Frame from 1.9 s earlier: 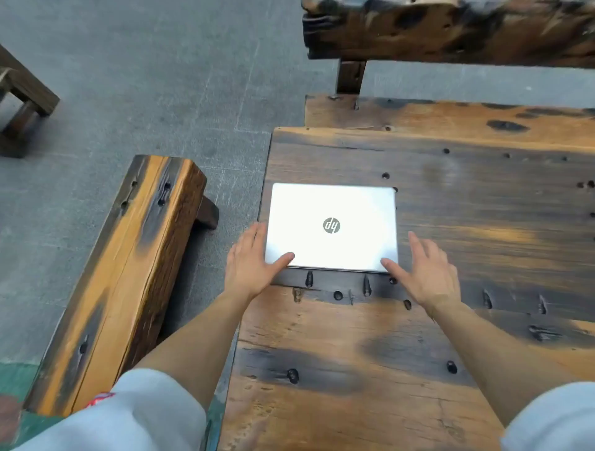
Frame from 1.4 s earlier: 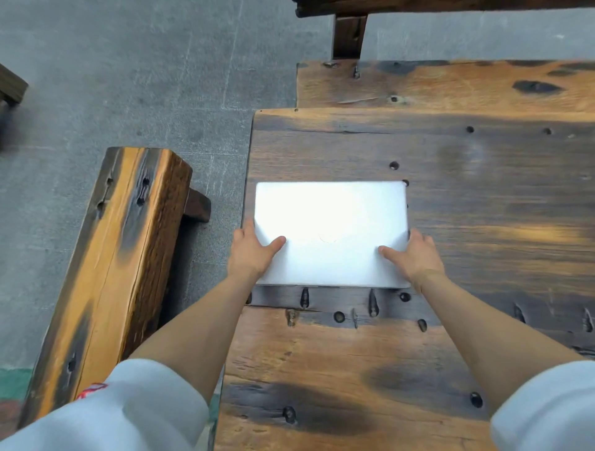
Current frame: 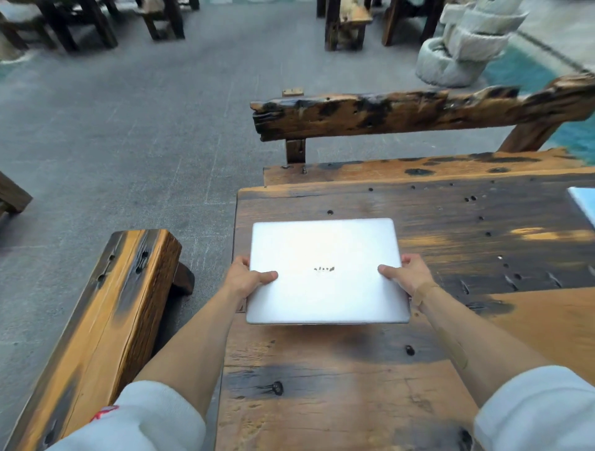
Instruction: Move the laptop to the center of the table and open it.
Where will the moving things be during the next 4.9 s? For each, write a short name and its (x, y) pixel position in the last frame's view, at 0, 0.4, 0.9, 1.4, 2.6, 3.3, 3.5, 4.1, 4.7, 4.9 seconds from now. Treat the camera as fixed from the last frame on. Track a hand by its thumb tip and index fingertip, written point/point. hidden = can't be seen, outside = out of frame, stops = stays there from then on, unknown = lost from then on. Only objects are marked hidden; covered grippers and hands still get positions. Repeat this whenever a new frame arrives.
silver HP laptop: (326, 271) (397, 302) outside outside outside outside outside outside stops
left hand: (278, 277)/(255, 266) (344, 296)/(319, 277) (517, 340)/(479, 307) outside outside outside/(585, 297) outside/(584, 303) (583, 319)/(546, 315) (578, 322)/(545, 319) (576, 322)/(544, 319)
right hand: (383, 269)/(402, 263) (474, 319)/(499, 313) outside outside outside outside outside outside outside outside

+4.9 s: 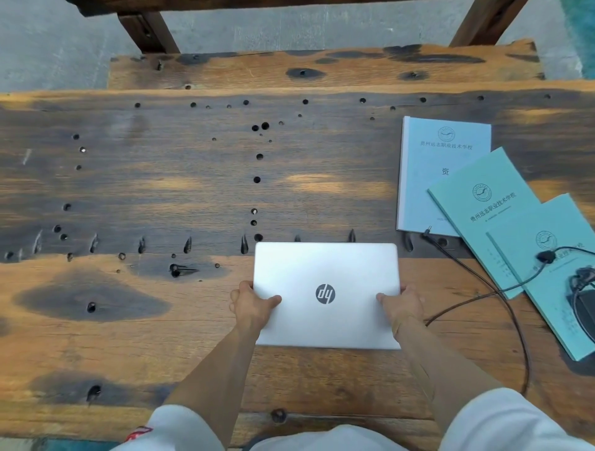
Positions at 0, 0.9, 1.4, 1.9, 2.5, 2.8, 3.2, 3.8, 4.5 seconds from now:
silver HP laptop: (326, 295) (326, 296) (326, 296) (326, 297) (326, 297) (327, 299) (329, 297) (332, 296) (328, 280)
left hand: (278, 297)/(254, 289) (284, 313)/(257, 279) (308, 346)/(317, 303) (326, 344)/(337, 305) (325, 347)/(343, 308) (323, 348)/(341, 311) (322, 342)/(337, 312) (325, 238)/(322, 248) (311, 204)/(320, 208)
right hand: (380, 295)/(396, 292) (379, 309)/(400, 292) (391, 347)/(394, 333) (400, 338)/(401, 336) (393, 383)/(403, 345) (390, 383)/(386, 341) (400, 370)/(383, 335) (397, 369)/(380, 337) (396, 377)/(381, 340)

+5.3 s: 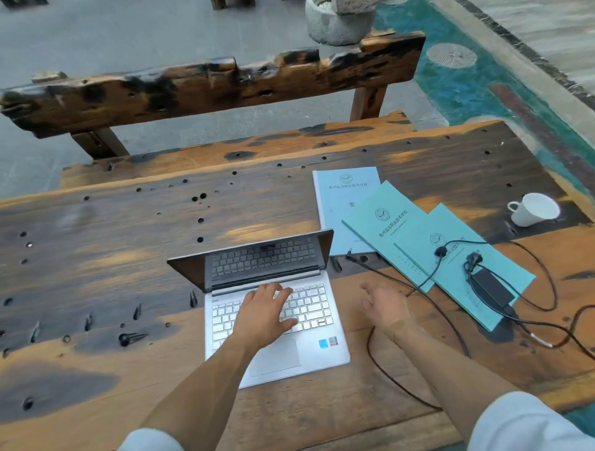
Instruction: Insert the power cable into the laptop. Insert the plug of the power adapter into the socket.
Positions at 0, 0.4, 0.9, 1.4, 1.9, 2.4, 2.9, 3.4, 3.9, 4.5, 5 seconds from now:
black charging cable with laptop connector: (351, 258) (351, 258) (351, 257) (344, 261) (337, 278) stops
left hand: (298, 316)/(291, 286) (329, 315)/(309, 274) (339, 314)/(313, 278) (339, 313)/(314, 276) (338, 314)/(317, 276) (338, 315)/(317, 276) (339, 314)/(317, 276) (338, 313)/(318, 274) (341, 324)/(326, 284) (419, 320)/(407, 273) (494, 302)/(467, 270)
right hand: (366, 295)/(363, 281) (373, 268)/(368, 255) (354, 262)/(354, 255) (348, 262)/(348, 265) (342, 280)/(341, 290) (341, 276)/(343, 287) (345, 289)/(342, 289) (340, 288)/(338, 273) (370, 302)/(375, 274) (485, 325)/(507, 296) (572, 330)/(580, 313)

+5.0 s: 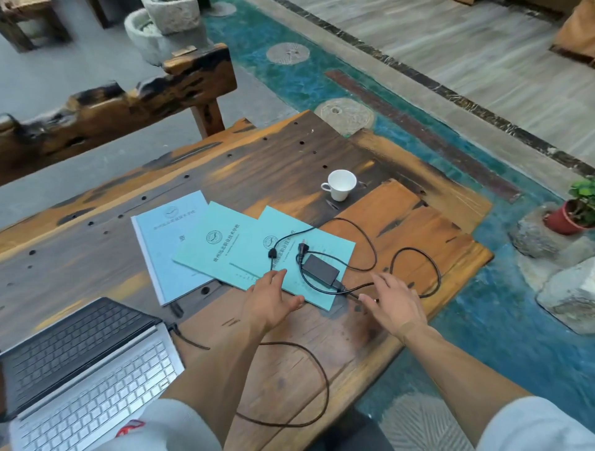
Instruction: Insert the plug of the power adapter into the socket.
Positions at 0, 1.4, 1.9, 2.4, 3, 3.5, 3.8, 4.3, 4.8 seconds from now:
black power adapter brick: (320, 271) (384, 218) (594, 295) outside outside outside outside outside outside
black mains plug with cord: (303, 249) (323, 232) (385, 249) outside outside outside outside outside outside
left hand: (303, 292)/(283, 268) (319, 257)/(317, 257) (366, 285)/(365, 285) outside outside outside outside outside outside
right hand: (364, 290)/(372, 269) (382, 231)/(395, 225) (573, 313)/outside outside outside outside outside outside outside

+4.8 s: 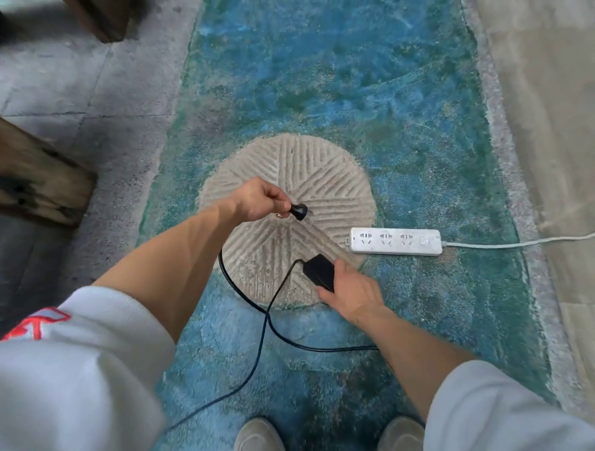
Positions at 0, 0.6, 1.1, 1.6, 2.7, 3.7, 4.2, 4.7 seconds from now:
black power adapter brick: (323, 273) (345, 259) stops
black mains plug with cord: (298, 211) (346, 227) (359, 230) (363, 233) (361, 234) (368, 239) (369, 240) (374, 230)
left hand: (289, 208)/(291, 209) (344, 227)/(347, 218) (358, 228)/(360, 221) (361, 227)/(362, 224) (357, 231)/(357, 226) (364, 235)/(360, 231) (366, 244)/(365, 229) (431, 179)/(397, 115)
right hand: (319, 285)/(337, 273) (383, 251)/(393, 220) (388, 251)/(395, 221) (388, 251)/(396, 221) (388, 251)/(396, 222) (388, 251)/(396, 224) (390, 249)/(407, 218) (448, 160)/(474, 110)

